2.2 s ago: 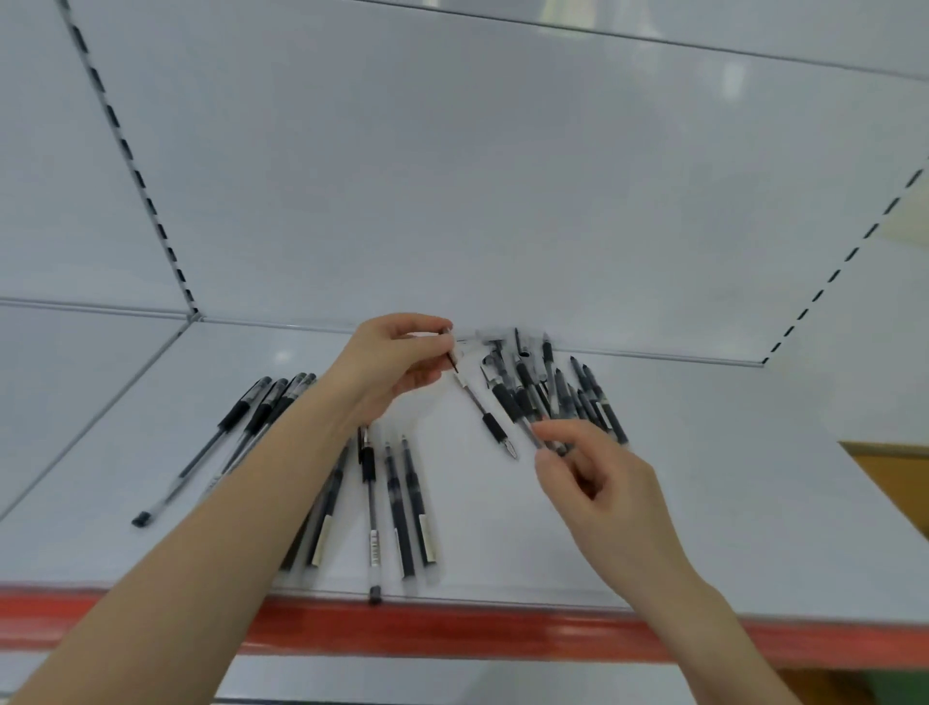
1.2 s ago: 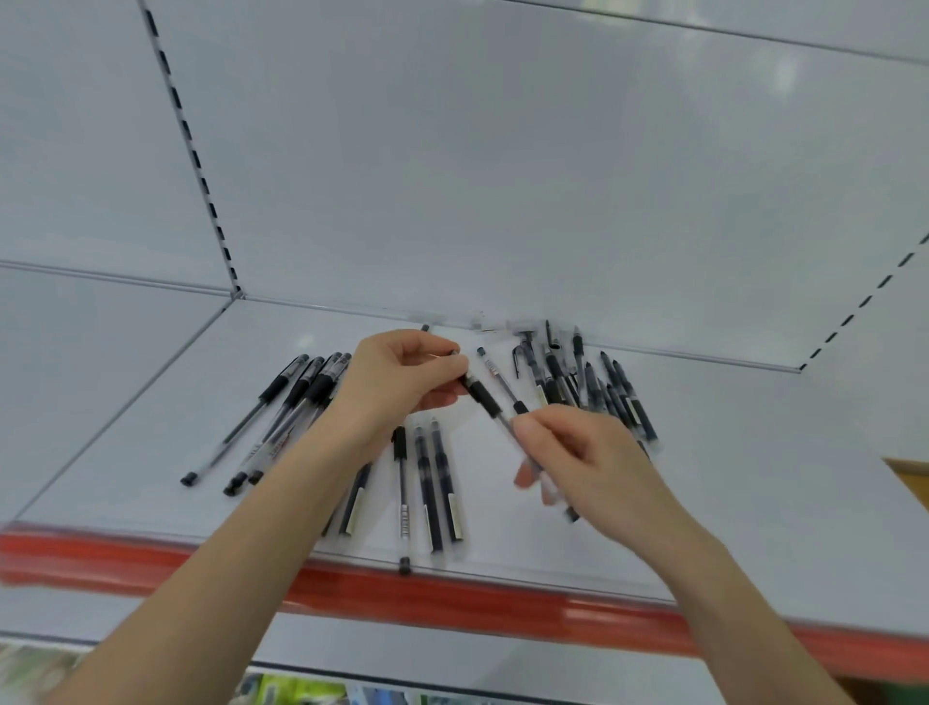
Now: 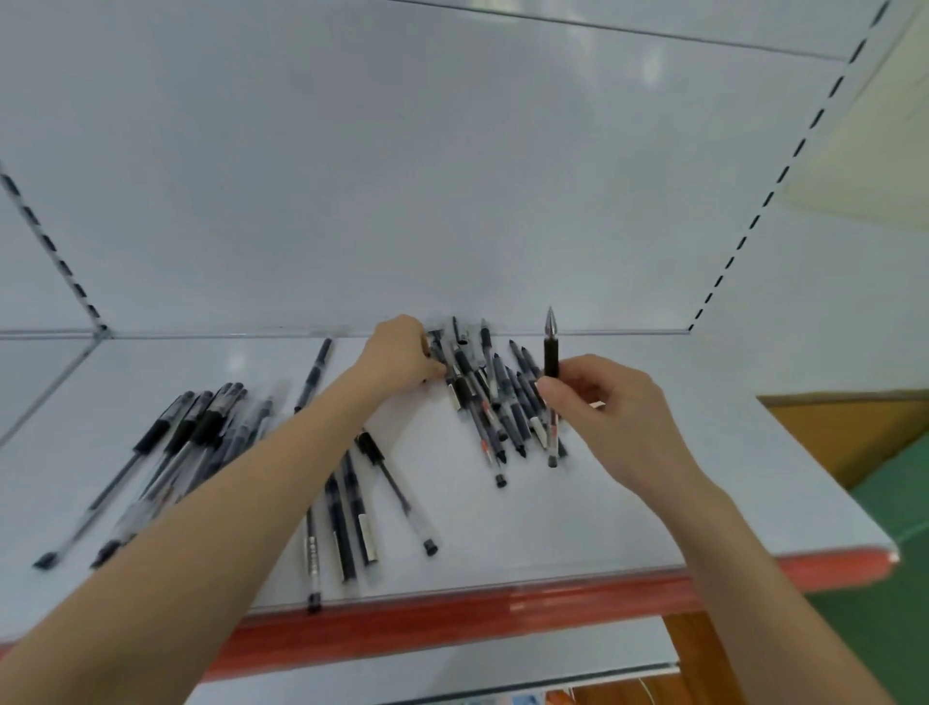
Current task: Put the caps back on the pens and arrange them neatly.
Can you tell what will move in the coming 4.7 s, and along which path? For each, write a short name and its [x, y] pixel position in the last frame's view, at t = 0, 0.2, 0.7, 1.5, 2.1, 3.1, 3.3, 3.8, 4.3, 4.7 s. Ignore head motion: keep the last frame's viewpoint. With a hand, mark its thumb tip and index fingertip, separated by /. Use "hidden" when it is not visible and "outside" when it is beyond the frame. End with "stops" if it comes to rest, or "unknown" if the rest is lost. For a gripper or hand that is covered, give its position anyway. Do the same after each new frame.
clear gel pen with black grip: [552, 387] [537, 397] [524, 412] [454, 445] [438, 453] [369, 490] stops
clear pen cap with black clip: hidden hidden [421, 341] [394, 324] [395, 351] hidden hidden hidden hidden hidden
clear gel pen with black grip: [478, 427] [478, 427] [478, 427] [478, 427] [478, 427] [466, 424] [474, 422] [520, 412] [524, 420] [544, 420]
left hand: [446, 368]/[426, 364] [418, 375]/[407, 366] [433, 359]/[410, 368] [381, 299]/[385, 299] [396, 338]/[387, 329] [351, 383]/[329, 373] [377, 366]/[365, 352] [424, 387]/[418, 372] [454, 314]/[446, 328] [458, 324]/[457, 329]
right hand: [539, 377]/[541, 392] [527, 385]/[526, 396] [512, 394]/[520, 413] [425, 406]/[413, 435] [409, 414]/[411, 457] [471, 434]/[491, 447] [477, 433]/[477, 445] [516, 433]/[518, 436] [521, 435]/[522, 436] [542, 439]/[542, 439]

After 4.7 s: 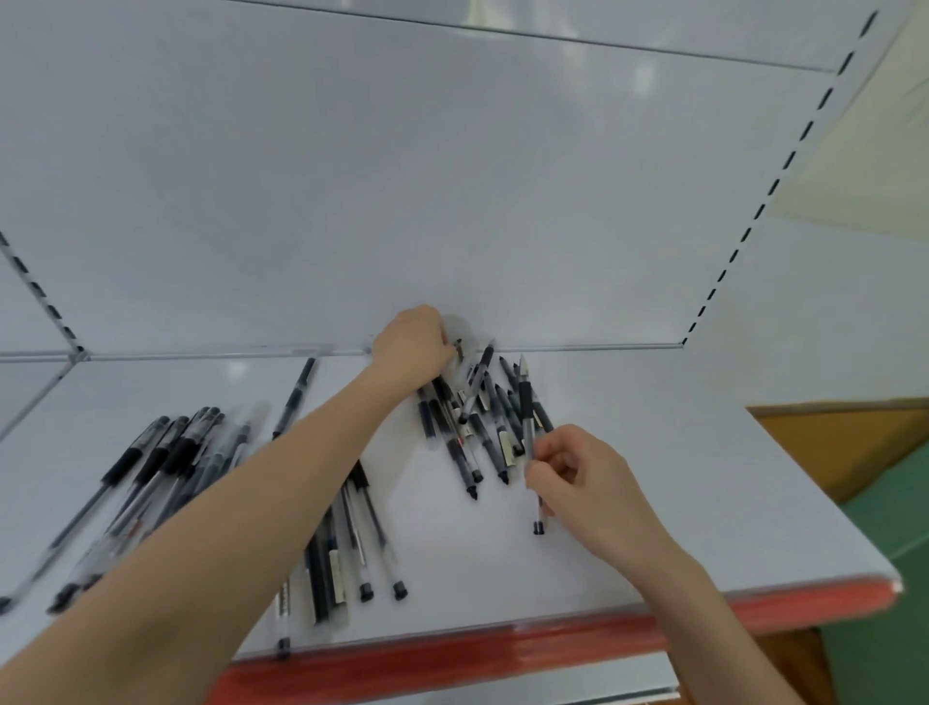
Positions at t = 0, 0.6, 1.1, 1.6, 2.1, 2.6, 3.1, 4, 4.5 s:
clear gel pen with black grip: [530, 443] [452, 426] [388, 473] [350, 517] [256, 551] [222, 565] stops
clear pen cap with black clip: hidden [384, 345] [379, 369] [351, 400] [319, 421] [294, 437] [294, 437] [294, 437] hidden
black rollerball pen with label: [295, 397] [295, 397] [295, 397] [295, 397] [295, 397] [295, 397] [283, 395] [235, 353] [236, 363]
frosted pen cap: hidden hidden hidden hidden hidden hidden [418, 403] [386, 389] [392, 391]
left hand: [444, 341]/[442, 346] [369, 326]/[391, 330] [373, 347]/[374, 342] [348, 380]/[346, 378] [299, 399]/[305, 385] [260, 374]/[273, 375] [291, 371]/[295, 355] [267, 327]/[255, 321] [266, 336]/[255, 332]
right hand: [527, 463]/[528, 463] [477, 430]/[478, 451] [432, 448]/[445, 491] [401, 471]/[410, 504] [386, 404]/[419, 425] [414, 418]/[428, 435] [432, 415]/[429, 418] [410, 397]/[392, 383] [415, 402]/[399, 387]

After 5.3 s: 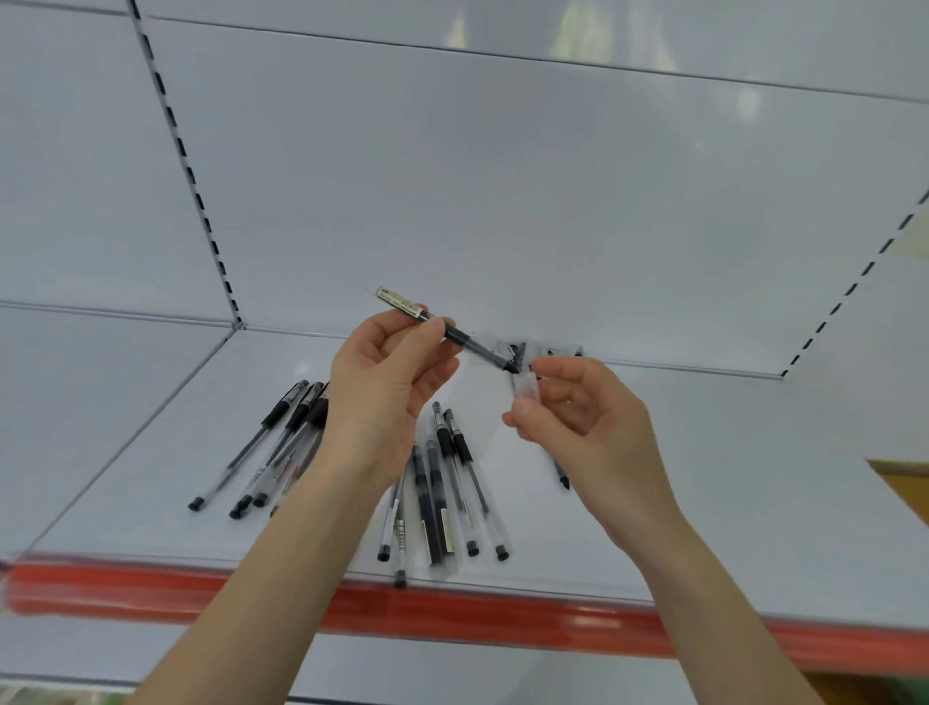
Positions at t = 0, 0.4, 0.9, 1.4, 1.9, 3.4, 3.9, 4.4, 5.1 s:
black rollerball pen with label: [446, 329] [442, 330] [459, 341] [502, 407] [424, 408] [428, 446] stops
frosted pen cap: [525, 387] [560, 370] [531, 369] [569, 371] [463, 367] [427, 404] stops
black rollerball pen with label: hidden hidden hidden hidden hidden [554, 408] [566, 404] [535, 382] [547, 389]
frosted pen cap: hidden hidden hidden hidden hidden hidden [458, 324] [476, 299] [478, 312]
left hand: [436, 320]/[433, 313] [432, 317]/[397, 280] [445, 331]/[421, 316] [494, 418]/[499, 421] [438, 398]/[432, 415] [419, 339]/[418, 327] [465, 314]/[479, 306] [478, 282]/[486, 276] [493, 313]/[485, 292]
right hand: [509, 403]/[523, 370] [567, 367]/[580, 345] [541, 372]/[547, 363] [592, 349]/[585, 336] [546, 357]/[540, 364] [545, 427]/[547, 411] [556, 413]/[557, 409] [527, 391]/[529, 409] [549, 400]/[535, 412]

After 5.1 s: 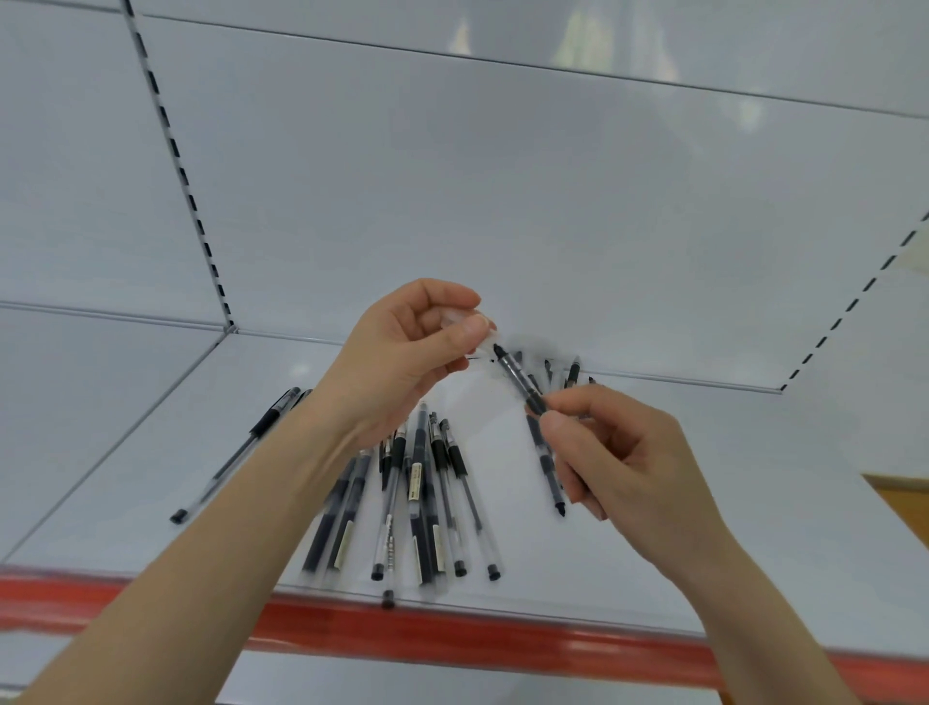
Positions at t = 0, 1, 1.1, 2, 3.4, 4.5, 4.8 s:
black rollerball pen with label: [543, 410] [511, 485] [509, 487] [485, 507] stops
frosted pen cap: [473, 329] [489, 422] [486, 429] [471, 459] stops
black rollerball pen with label: hidden hidden hidden [607, 420] [531, 425] [544, 408] [531, 438]
frosted pen cap: hidden hidden hidden hidden [472, 358] [500, 361] [482, 349]
left hand: [489, 327]/[481, 304] [492, 388]/[485, 381] [489, 395]/[477, 395] [473, 363]/[470, 360] [466, 338]/[473, 323] [501, 347]/[521, 340] [476, 325]/[485, 321]
right hand: [545, 420]/[530, 431] [578, 413]/[581, 446] [580, 425]/[586, 448] [582, 410]/[579, 407] [531, 427]/[523, 448] [538, 404]/[530, 451] [530, 436]/[512, 474]

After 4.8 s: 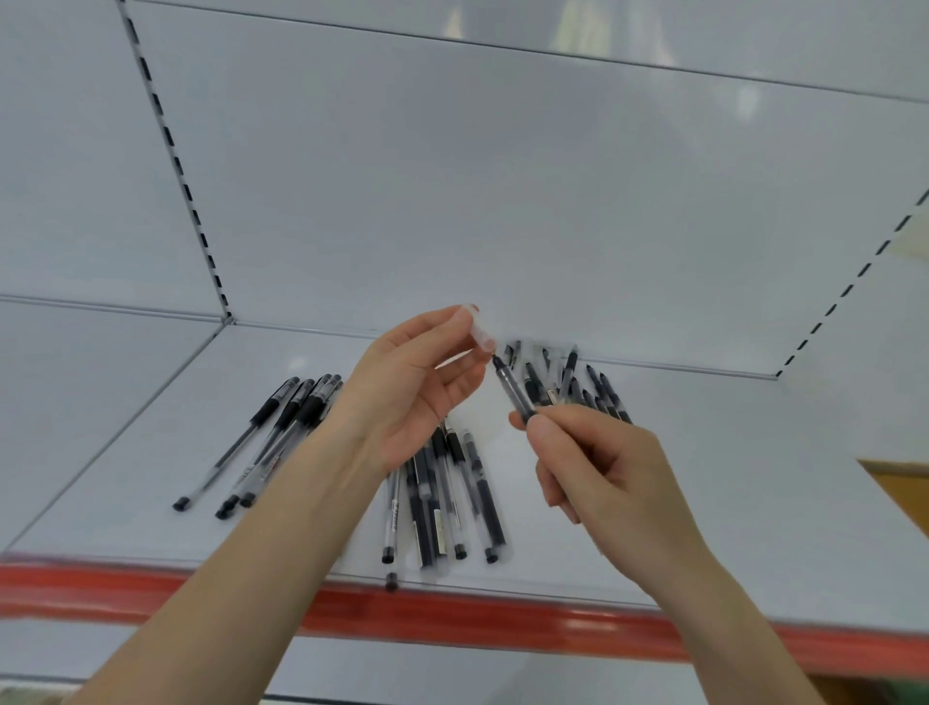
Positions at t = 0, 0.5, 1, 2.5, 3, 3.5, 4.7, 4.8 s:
black rollerball pen with label: [530, 419] [547, 423] [526, 513] [510, 521] stops
frosted pen cap: [480, 334] [511, 360] [500, 463] [490, 467] stops
clear gel pen with black grip: [550, 420] [550, 420] [550, 420] [571, 434] [596, 398] [565, 412] [534, 480] [530, 483]
clear pen cap with black clip: hidden hidden [480, 346] [476, 352] [499, 316] [480, 335] [497, 414] [488, 419]
left hand: [475, 310]/[484, 307] [507, 349]/[508, 334] [468, 380]/[466, 373] [478, 364]/[472, 346] [487, 295]/[509, 302] [466, 311]/[474, 304] [507, 391]/[494, 394] [502, 400]/[489, 404]
right hand: [529, 418]/[512, 456] [537, 411]/[562, 482] [517, 465]/[536, 496] [567, 427]/[571, 442] [593, 403]/[596, 426] [552, 414]/[561, 436] [561, 421]/[573, 458] [580, 387]/[594, 417]

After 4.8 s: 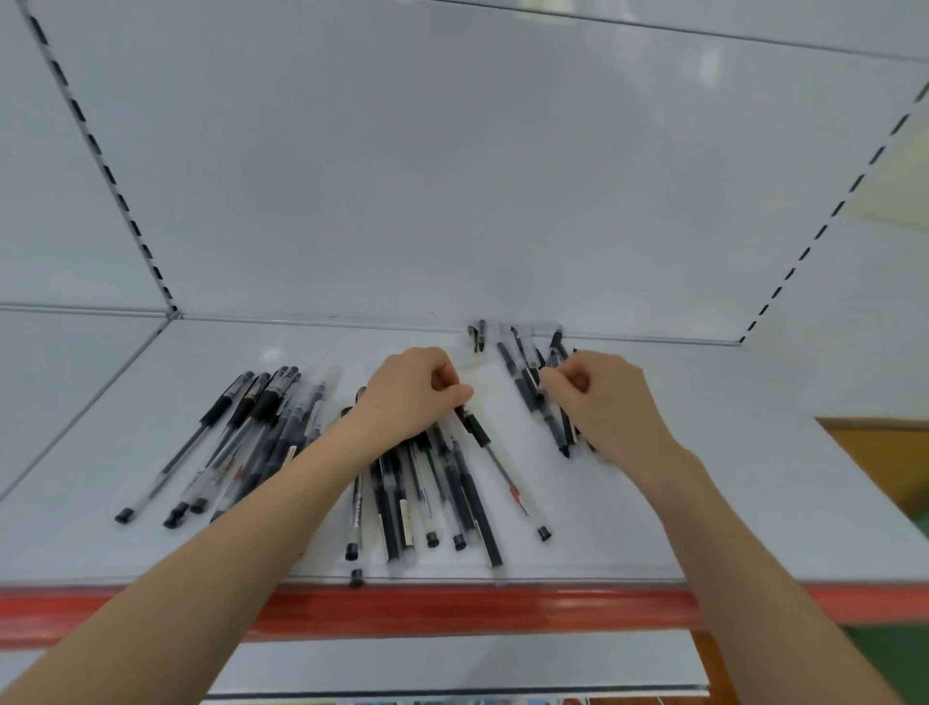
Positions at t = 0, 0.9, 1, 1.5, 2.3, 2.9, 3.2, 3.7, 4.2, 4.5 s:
clear gel pen with black grip: hidden [582, 351] [586, 352] [587, 350] [511, 376] [523, 424] [520, 470] stops
clear pen cap with black clip: [480, 334] [482, 330] [484, 329] [500, 278] [464, 288] [479, 372] [473, 411] stops
black rollerball pen with label: hidden hidden hidden hidden hidden hidden hidden hidden [560, 329] [535, 345]
left hand: [469, 382]/[456, 386] [487, 327]/[475, 340] [487, 328]/[478, 338] [500, 273]/[501, 269] [459, 273]/[458, 260] [470, 347]/[470, 341] [429, 341]/[431, 338] [424, 340]/[429, 333] [447, 296]/[467, 277] [443, 298]/[467, 273]
right hand: [546, 364]/[562, 394] [577, 391]/[579, 386] [581, 395]/[582, 390] [574, 394]/[571, 395] [507, 397]/[495, 409] [536, 432]/[546, 473] [533, 409]/[537, 429] [517, 389]/[536, 398] [567, 361]/[565, 372] [572, 376]/[542, 367]

